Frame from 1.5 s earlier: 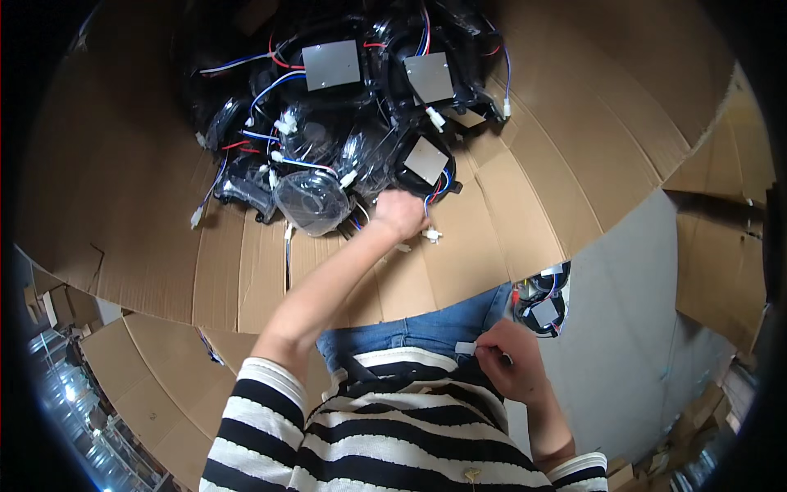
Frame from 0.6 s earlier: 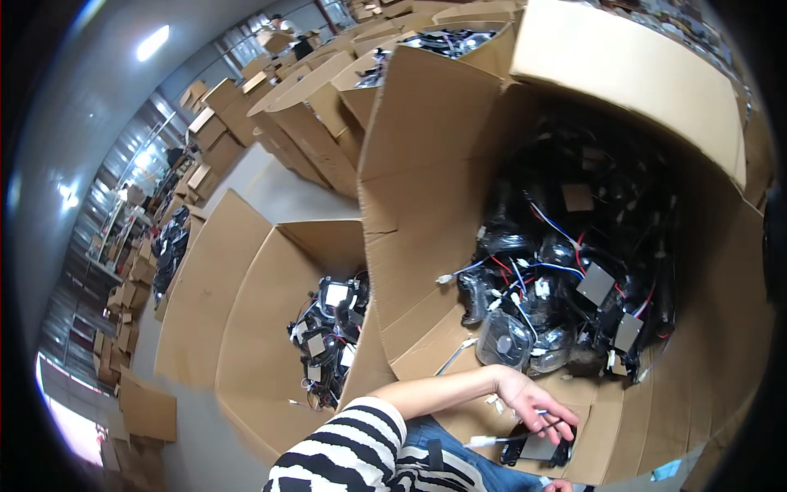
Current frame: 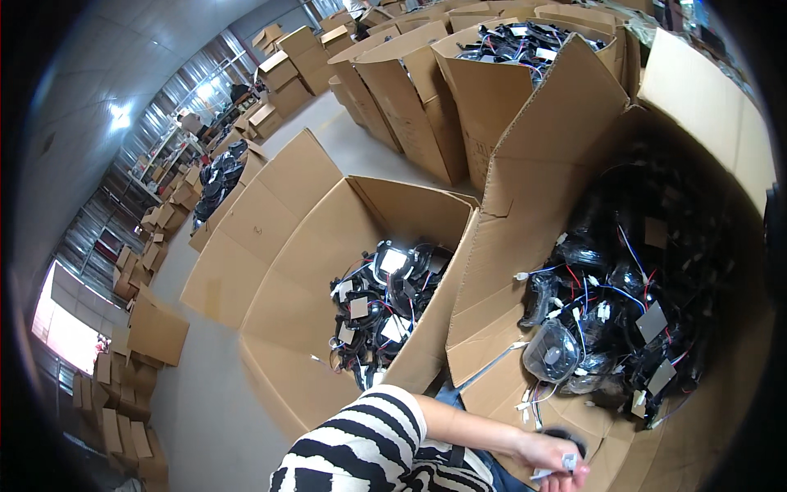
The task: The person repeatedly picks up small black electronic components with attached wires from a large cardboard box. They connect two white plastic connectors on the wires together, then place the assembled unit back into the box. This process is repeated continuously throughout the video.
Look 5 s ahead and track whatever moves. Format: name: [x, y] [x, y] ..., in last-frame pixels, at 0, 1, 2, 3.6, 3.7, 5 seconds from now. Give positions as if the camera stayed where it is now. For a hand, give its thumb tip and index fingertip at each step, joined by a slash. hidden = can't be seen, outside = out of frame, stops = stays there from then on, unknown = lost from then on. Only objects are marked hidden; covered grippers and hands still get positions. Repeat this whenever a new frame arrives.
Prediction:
black headlamp with wires: [559, 445] [535, 448] [520, 421] [520, 422] [520, 423] [532, 421]
white test connector with lead: hidden hidden hidden [497, 459] [497, 461] [522, 478]
left hand: [588, 471]/[573, 487] [538, 489]/[560, 472] [490, 450]/[514, 437] [481, 453]/[514, 440] [483, 453]/[514, 441] [490, 451]/[504, 452]
right hand: [550, 487]/[554, 482] [505, 491]/[510, 485] [469, 464]/[472, 459] [500, 471]/[507, 472] [502, 472]/[509, 472] [527, 483]/[531, 486]

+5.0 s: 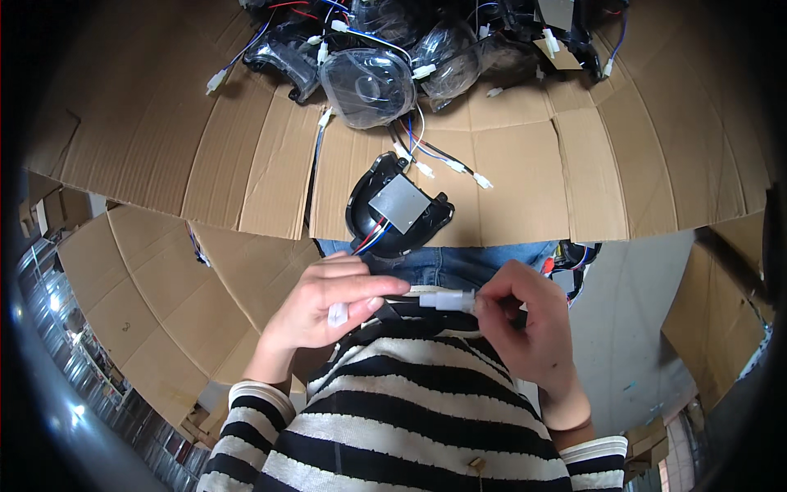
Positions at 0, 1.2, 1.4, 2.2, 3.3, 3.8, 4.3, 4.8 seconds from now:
black headlamp with wires: [445, 61] [445, 61] [445, 61] [454, 111] [448, 159] [400, 191] [407, 162] [411, 171]
white test connector with lead: [465, 301] [506, 299] [513, 300] [498, 302] [521, 273] [524, 258] [508, 279] [496, 281]
left hand: [382, 300]/[401, 285] [231, 263]/[233, 252] [395, 187]/[416, 162] [427, 185]/[424, 175] [435, 244]/[447, 227] [395, 186]/[416, 156] [274, 153]/[291, 123] [355, 201]/[364, 193]
right hand: [481, 302]/[491, 305] [524, 304]/[530, 300] [530, 304]/[536, 298] [514, 307]/[519, 301] [531, 279]/[532, 275] [538, 262]/[540, 263] [521, 284]/[527, 279] [513, 285]/[520, 283]

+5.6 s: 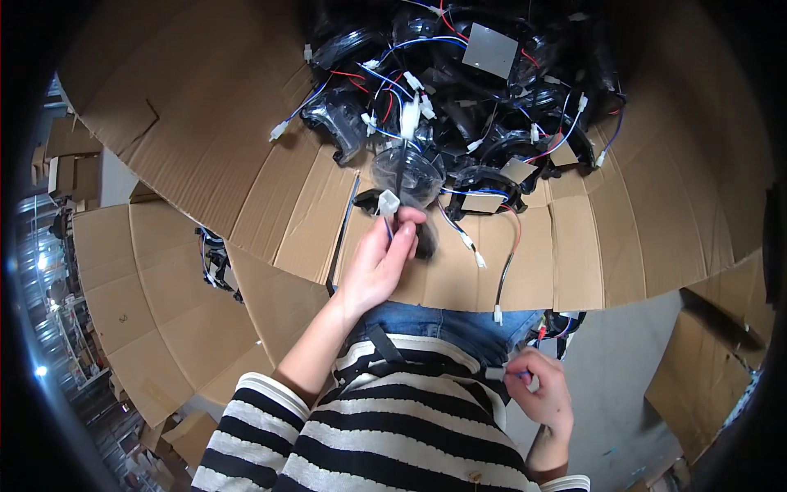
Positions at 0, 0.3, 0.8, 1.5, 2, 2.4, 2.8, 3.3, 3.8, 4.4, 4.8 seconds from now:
black headlamp with wires: [400, 224] [404, 286] [361, 273] [367, 262] [372, 263] [373, 267] [375, 267] [202, 343] hidden hidden hidden
white test connector with lead: [494, 374] [445, 382] [350, 364] [367, 348] [406, 359] [395, 354] [388, 353] [465, 361] [473, 363] [488, 365] [475, 354]
left hand: [408, 228]/[420, 224] [352, 301]/[367, 298] [335, 317]/[330, 297] [362, 332]/[365, 317] [349, 342]/[359, 336] [346, 348]/[357, 349] [350, 350]/[359, 356] [85, 341]/[95, 340] [260, 298]/[255, 297] [452, 232]/[451, 229] [428, 281]/[426, 274]
right hand: [506, 378]/[510, 373] [460, 384]/[463, 376] [367, 367]/[373, 363] [385, 354]/[391, 351] [421, 359]/[422, 356] [411, 354]/[412, 349] [406, 353]/[412, 351] [478, 362]/[481, 359] [489, 368]/[493, 364] [500, 369]/[504, 366] [488, 358]/[492, 355]

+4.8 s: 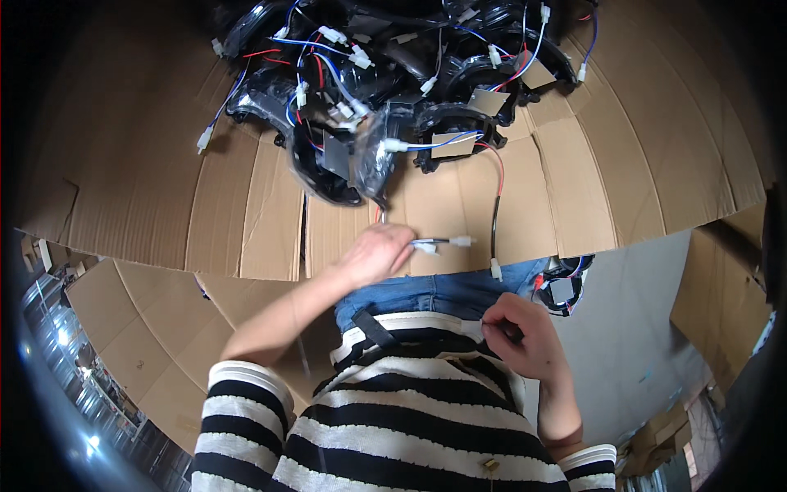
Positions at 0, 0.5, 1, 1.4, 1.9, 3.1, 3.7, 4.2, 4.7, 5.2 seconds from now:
black headlamp with wires: [379, 148] [411, 187] [417, 180] [417, 176] [417, 179] [430, 193] [430, 205] [260, 339] hidden hidden
black headlamp with wires: [325, 162] [325, 162] [325, 162] [325, 162] [325, 162] [325, 162] [325, 162] [325, 162] [325, 162] [362, 143]
white test connector with lead: [472, 328] [469, 307] [494, 294] [479, 296] [470, 282] [497, 318] [504, 308] [509, 300] [497, 298] [496, 305]
left hand: [411, 248]/[408, 240] [423, 282]/[429, 275] [435, 283]/[447, 278] [432, 284]/[443, 280] [440, 282]/[448, 277] [425, 287]/[425, 294] [427, 283]/[426, 293] [139, 413]/[146, 403] [201, 308]/[201, 303] [324, 95]/[315, 102]
right hand: [488, 331]/[491, 327] [481, 311]/[483, 308] [510, 304]/[513, 300] [498, 295]/[501, 289] [487, 287]/[492, 284] [512, 319]/[516, 312] unknown

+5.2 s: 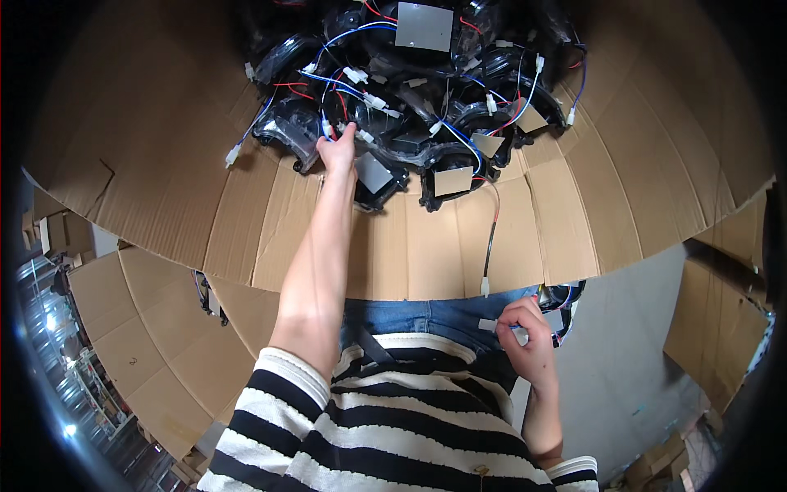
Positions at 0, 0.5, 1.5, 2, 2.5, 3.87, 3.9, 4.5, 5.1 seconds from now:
black headlamp with wires: [373, 177] [373, 190] [416, 249] [421, 255] [421, 264] [422, 244] [421, 246] [422, 250] [411, 253]
white test connector with lead: [487, 325] [480, 319] [469, 343] [453, 345] [448, 347] [471, 336] [469, 336] [454, 338] [475, 327]
left hand: [341, 128]/[333, 134] [344, 215]/[340, 194] [428, 363]/[437, 348] [435, 355]/[435, 369] [433, 354]/[429, 363] [398, 312]/[398, 330] [396, 311]/[397, 328] [399, 317]/[394, 335] [339, 335]/[344, 339]
right hand: [498, 327]/[503, 325] [492, 322]/[495, 318] [482, 342]/[486, 337] [467, 348]/[471, 344] [465, 353]/[464, 350] [487, 339]/[486, 336] [485, 339]/[484, 336] [472, 337]/[475, 338] [488, 331]/[488, 330]

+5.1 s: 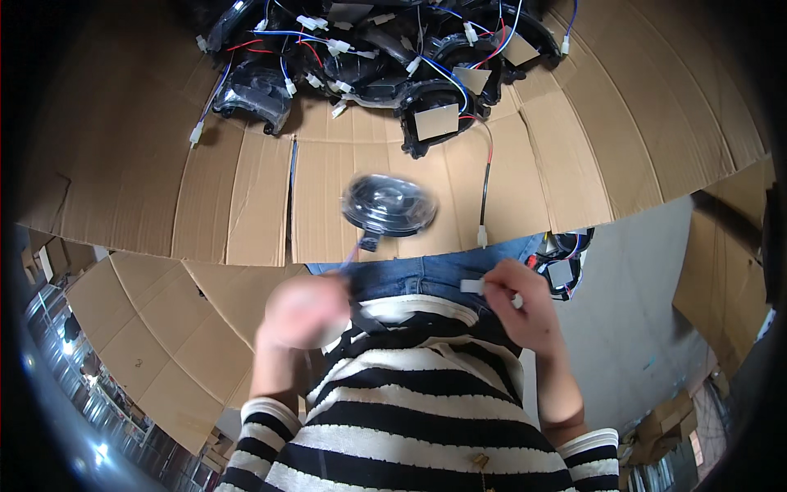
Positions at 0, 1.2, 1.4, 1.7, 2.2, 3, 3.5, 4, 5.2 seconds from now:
black headlamp with wires: [437, 117] [437, 117] [436, 115] [433, 127] [433, 128] [439, 126] [440, 127] [436, 127] [374, 142]
white test connector with lead: [472, 287] [521, 288] [517, 287] [487, 283] [447, 279] [451, 278] [456, 273] [453, 264] [434, 280]
left hand: [314, 310]/[322, 313] [466, 231]/[477, 221] [469, 229]/[476, 222] [422, 253]/[424, 245] [418, 273]/[419, 266] [420, 263]/[422, 253] [416, 260]/[424, 250] [424, 265]/[425, 257] [314, 160]/[315, 152]
right hand: [488, 291]/[488, 290] [533, 293]/[532, 294] [530, 292]/[529, 294] [501, 289]/[499, 289] [461, 286]/[462, 287] [466, 286]/[469, 287] [471, 278]/[476, 281] [470, 268]/[473, 271] [450, 277]/[455, 278]

